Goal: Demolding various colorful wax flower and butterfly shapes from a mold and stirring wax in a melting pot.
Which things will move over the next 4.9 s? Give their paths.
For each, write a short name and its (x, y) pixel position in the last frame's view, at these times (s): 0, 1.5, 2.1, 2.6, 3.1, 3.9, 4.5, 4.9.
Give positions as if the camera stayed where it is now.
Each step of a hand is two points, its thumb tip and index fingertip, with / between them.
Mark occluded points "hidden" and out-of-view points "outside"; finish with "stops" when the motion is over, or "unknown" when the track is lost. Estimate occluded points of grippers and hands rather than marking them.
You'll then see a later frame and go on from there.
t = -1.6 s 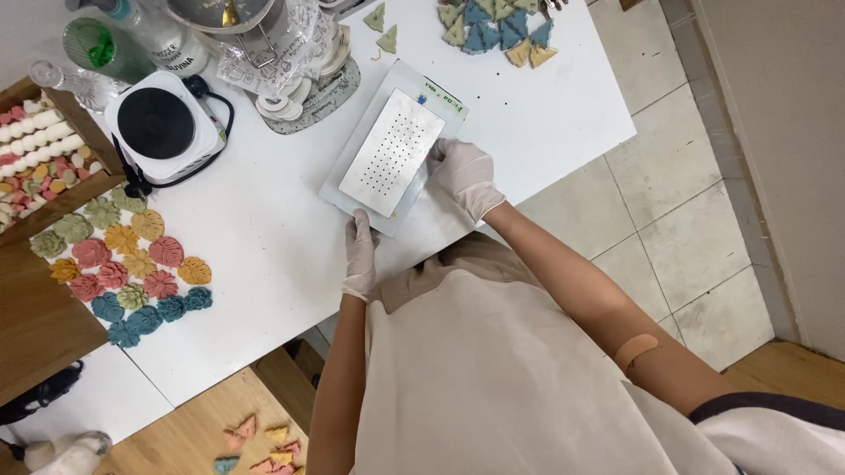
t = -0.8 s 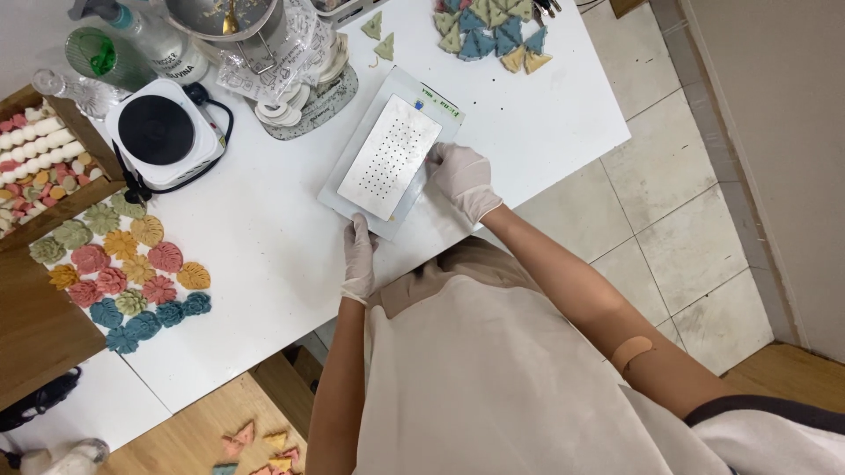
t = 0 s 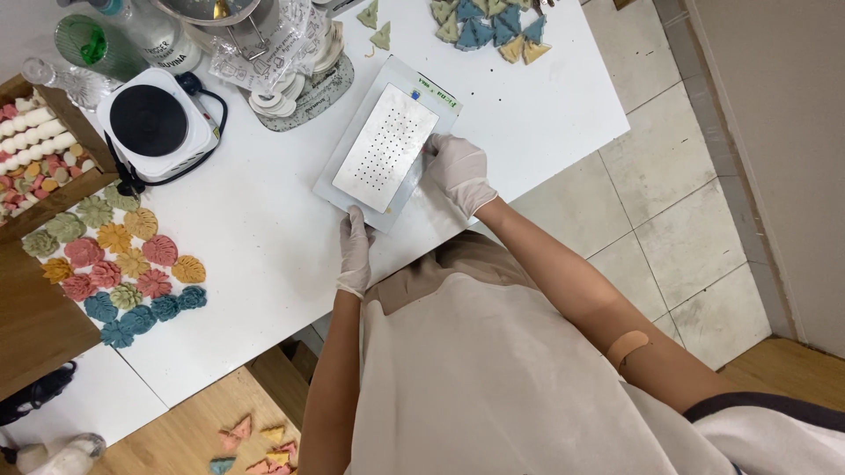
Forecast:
small pink scraping tool: (428, 149) (431, 149) (426, 157) (429, 152) (433, 150) (425, 161) (430, 170) (430, 171)
left hand: (354, 208)/(361, 210) (353, 210)/(360, 212) (354, 211)/(360, 213) (352, 210)/(358, 213) (350, 211)/(360, 213) (458, 205)/(409, 184) (456, 202)/(414, 176) (456, 203)/(415, 175)
right hand: (429, 153)/(430, 151) (435, 151)/(434, 147) (424, 159)/(423, 153) (430, 152)/(428, 148) (432, 152)/(430, 149) (432, 166)/(430, 163) (432, 172)/(432, 169) (433, 174)/(432, 171)

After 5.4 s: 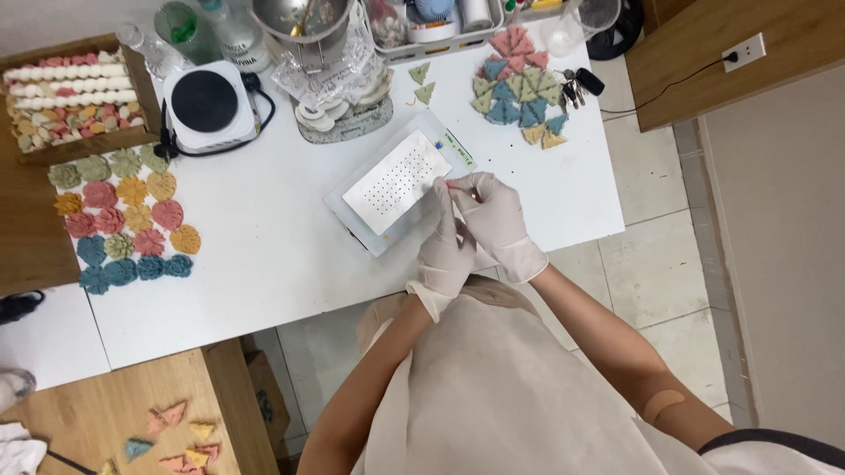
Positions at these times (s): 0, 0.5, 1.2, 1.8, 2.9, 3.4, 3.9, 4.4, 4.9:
small pink scraping tool: (450, 187) outside outside (322, 4) (444, 181) (448, 171) (455, 164) stops
left hand: (466, 236)/(436, 186) (297, 3)/outside (315, 9)/outside (305, 22)/(295, 16) (380, 222)/(380, 210) (413, 209)/(403, 167) (411, 212)/(409, 174) stops
right hand: (451, 191)/(455, 187) outside (318, 2)/outside (326, 12)/(333, 7) (450, 185)/(445, 181) (448, 174)/(448, 168) (456, 170)/(456, 162) (456, 166)/(456, 161) (456, 173)/(456, 169)

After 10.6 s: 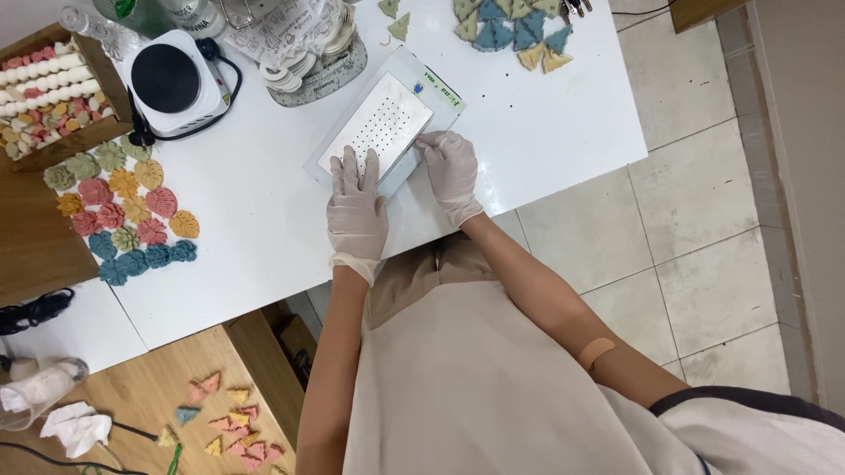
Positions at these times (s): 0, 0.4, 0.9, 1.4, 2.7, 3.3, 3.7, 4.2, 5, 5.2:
small pink scraping tool: (420, 142) (415, 149) (415, 147) (422, 182) outside outside outside outside (429, 141) (422, 136)
left hand: (379, 200)/(369, 153) (379, 201)/(369, 152) (380, 201)/(370, 152) (383, 199)/(374, 161) outside outside outside outside (186, 24)/(178, 14) (258, 146)/(243, 128)
right hand: (424, 152)/(420, 146) (420, 155)/(418, 150) (422, 153)/(419, 148) (416, 172)/(416, 168) outside outside outside outside (436, 146)/(431, 130) (427, 141)/(431, 138)

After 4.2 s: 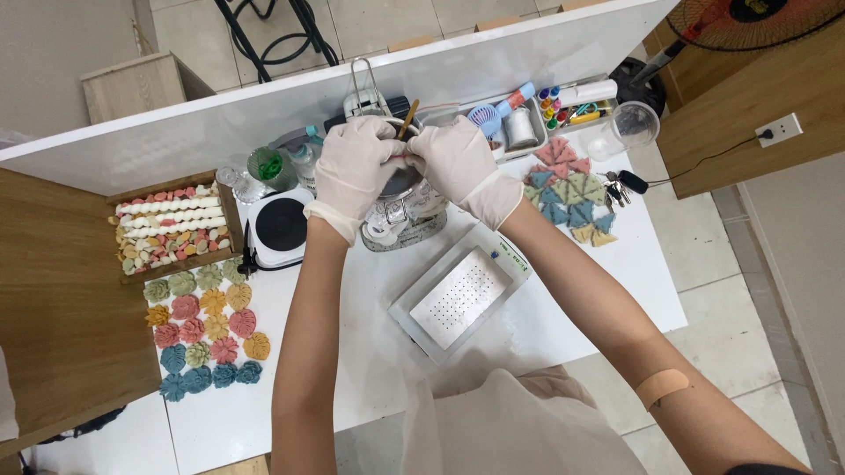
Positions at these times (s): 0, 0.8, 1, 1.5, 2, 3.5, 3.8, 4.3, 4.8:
small pink scraping tool: (403, 154) (530, 310) (514, 300) (498, 272) (504, 290) (497, 291) stops
left hand: (403, 169)/(401, 146) (383, 230)/(380, 223) (394, 313)/(383, 296) (477, 390)/(462, 374) (504, 383)/(493, 370) (510, 390)/(501, 377) (510, 392)/(501, 379) (514, 390)/(504, 377) (517, 393)/(508, 381)
right hand: (410, 161)/(415, 157) (538, 316)/(530, 300) (519, 305)/(521, 301) (499, 277)/(505, 270) (507, 290)/(509, 286) (498, 292)/(500, 289) (498, 290)/(500, 288) (496, 290)/(500, 291) (491, 292)/(496, 292)

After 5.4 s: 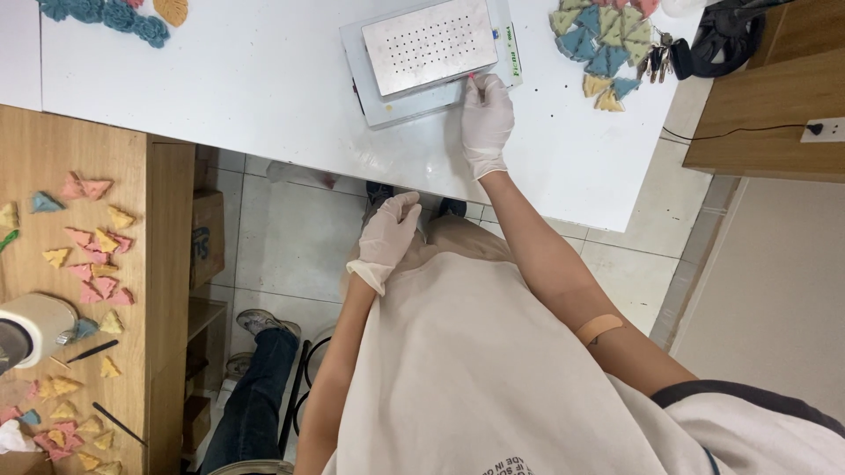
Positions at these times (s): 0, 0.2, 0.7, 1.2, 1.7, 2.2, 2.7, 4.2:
small pink scraping tool: (473, 79) (468, 78) (464, 81) (469, 82) (466, 83) (473, 81) (459, 84) (482, 110)
right hand: (469, 82)/(473, 85) (466, 83)/(469, 88) (462, 85)/(466, 90) (467, 85)/(472, 91) (463, 87)/(467, 90) (469, 85)/(471, 86) (460, 88)/(464, 93) (489, 112)/(488, 107)

